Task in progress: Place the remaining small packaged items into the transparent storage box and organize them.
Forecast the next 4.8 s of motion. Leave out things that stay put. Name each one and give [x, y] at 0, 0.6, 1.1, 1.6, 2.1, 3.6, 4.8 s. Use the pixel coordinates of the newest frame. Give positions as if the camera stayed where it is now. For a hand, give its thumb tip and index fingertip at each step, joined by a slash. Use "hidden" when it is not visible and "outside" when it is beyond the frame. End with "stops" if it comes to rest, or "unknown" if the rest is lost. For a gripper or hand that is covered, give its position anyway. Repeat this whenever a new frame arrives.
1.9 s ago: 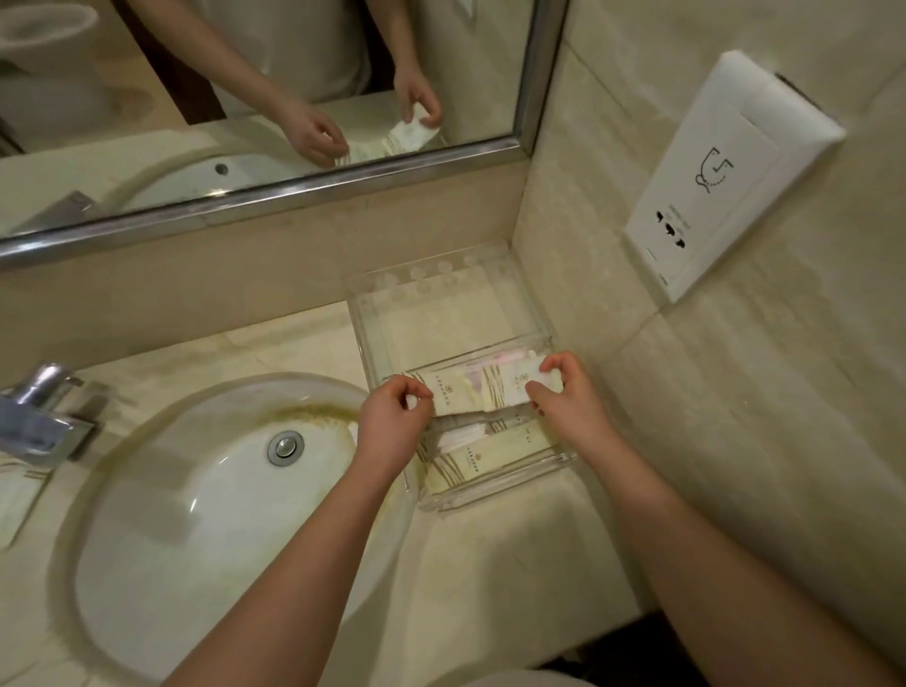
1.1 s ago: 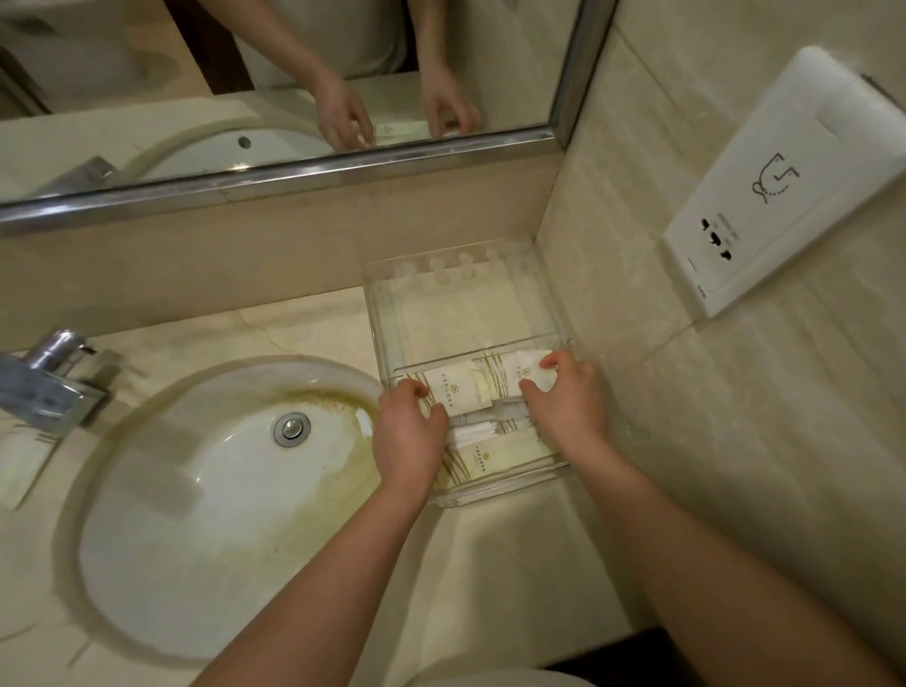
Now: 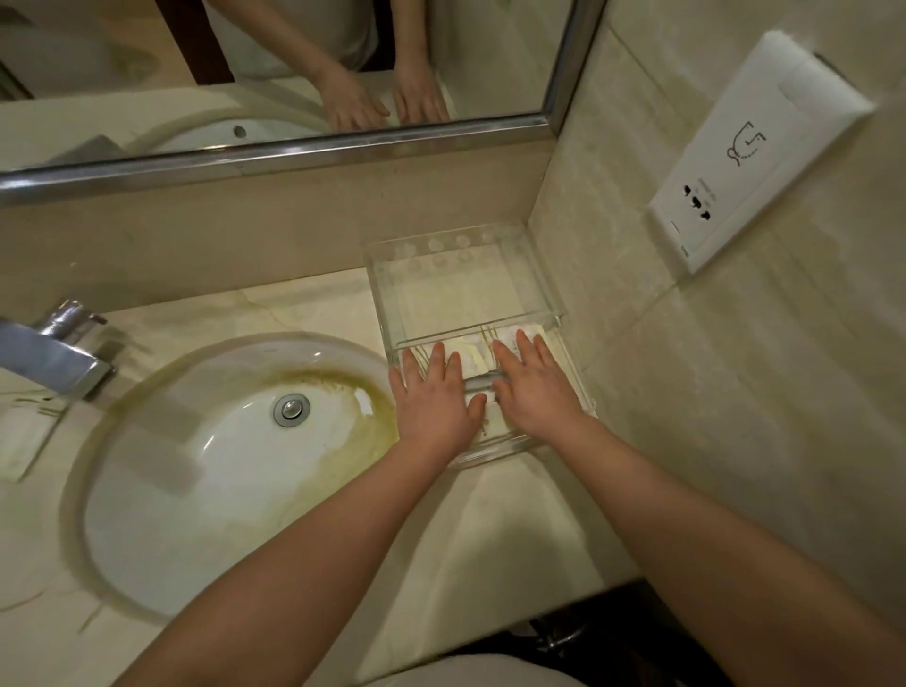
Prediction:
small whitish striped sachet: hidden outside outside outside outside [304, 483] [435, 435]
small cream striped sachet: [24, 436] [24, 436] [24, 436] [24, 436] [24, 436] [311, 452] [449, 410]
long cream striped packet: hidden outside outside outside outside [452, 467] [496, 417]
left hand: [484, 392]/[454, 352] [133, 593]/[112, 559] outside outside outside [314, 494]/[318, 479] [446, 448]/[438, 429]
right hand: [498, 377]/[500, 339] [218, 507]/[206, 464] outside [2, 390]/[1, 365] outside [494, 495]/[493, 471] [497, 404]/[505, 394]

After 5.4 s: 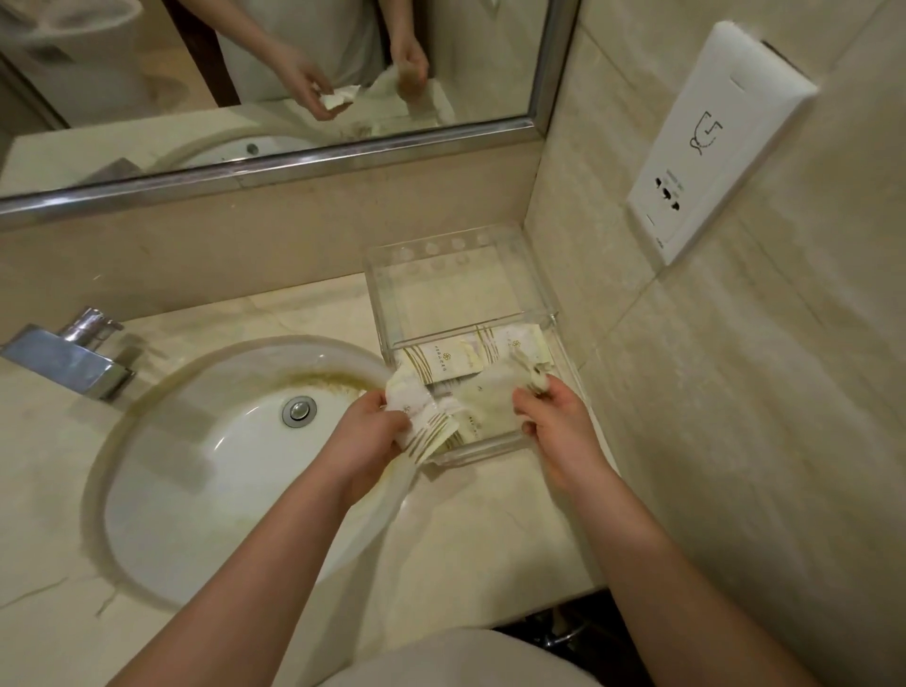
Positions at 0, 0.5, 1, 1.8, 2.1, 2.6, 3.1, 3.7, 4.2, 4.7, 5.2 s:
small whitish striped sachet: [419, 414] [429, 420] [471, 406] [479, 405] [477, 406] [475, 407] [471, 405] [452, 386] stops
small cream striped sachet: [498, 394] [507, 405] [525, 403] [531, 394] [524, 397] [527, 399] [523, 393] [515, 371] stops
left hand: [405, 431]/[414, 406] [418, 424]/[405, 381] [454, 381]/[463, 374] [479, 424]/[457, 375] [478, 422]/[457, 374] [479, 422]/[458, 373] [478, 423]/[458, 374] [430, 410]/[407, 384] [418, 369]/[416, 391] [421, 337]/[396, 366] [426, 345]/[398, 365]
right hand: [514, 399]/[512, 390] [526, 429]/[518, 406] [547, 423]/[538, 402] [502, 442]/[514, 397] [522, 411]/[531, 388] [541, 393]/[550, 381] [535, 394]/[559, 359] [555, 422]/[589, 406] [560, 412]/[569, 410] [556, 414]/[570, 408] [557, 403]/[576, 393]

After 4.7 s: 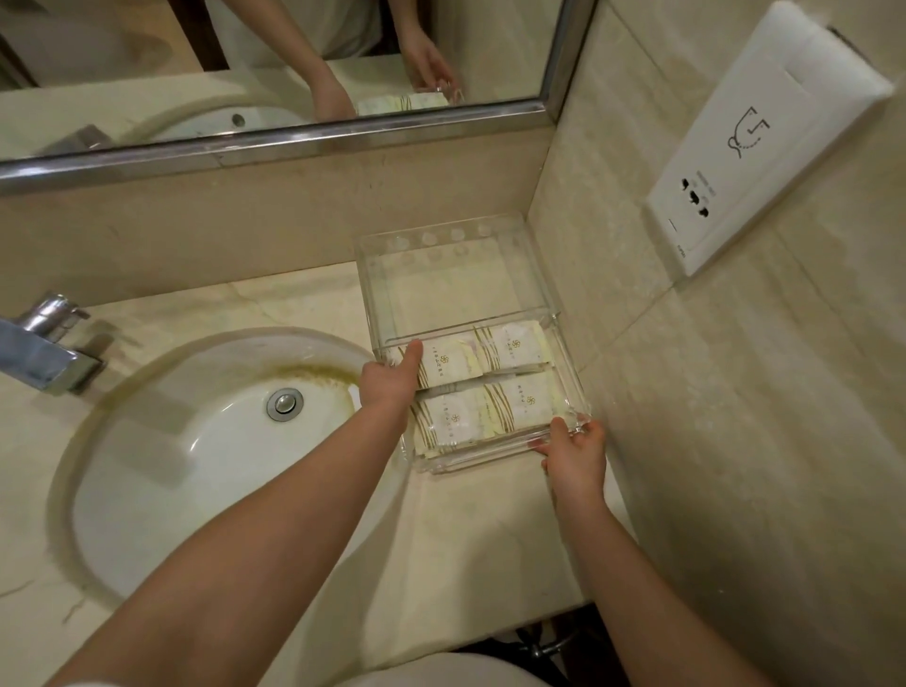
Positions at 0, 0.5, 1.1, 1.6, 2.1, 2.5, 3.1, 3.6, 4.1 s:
transparent storage box drawer: [486, 394] [487, 383] [479, 374] [476, 365] [475, 364] [472, 357] [471, 342] [457, 306] [451, 288]
left hand: [415, 335]/[388, 364] [420, 344]/[390, 363] [396, 370]/[366, 364] [431, 350]/[392, 358] [428, 337]/[378, 370] [405, 364]/[378, 365] [433, 371]/[376, 365] [431, 357]/[369, 330] [424, 342]/[378, 326]
right hand: [554, 421]/[569, 414] [556, 410]/[576, 399] [541, 407]/[563, 395] [540, 394]/[561, 385] [534, 395]/[575, 384] [533, 389]/[574, 378] [509, 349]/[568, 359] [504, 349]/[529, 332] [499, 342]/[511, 314]

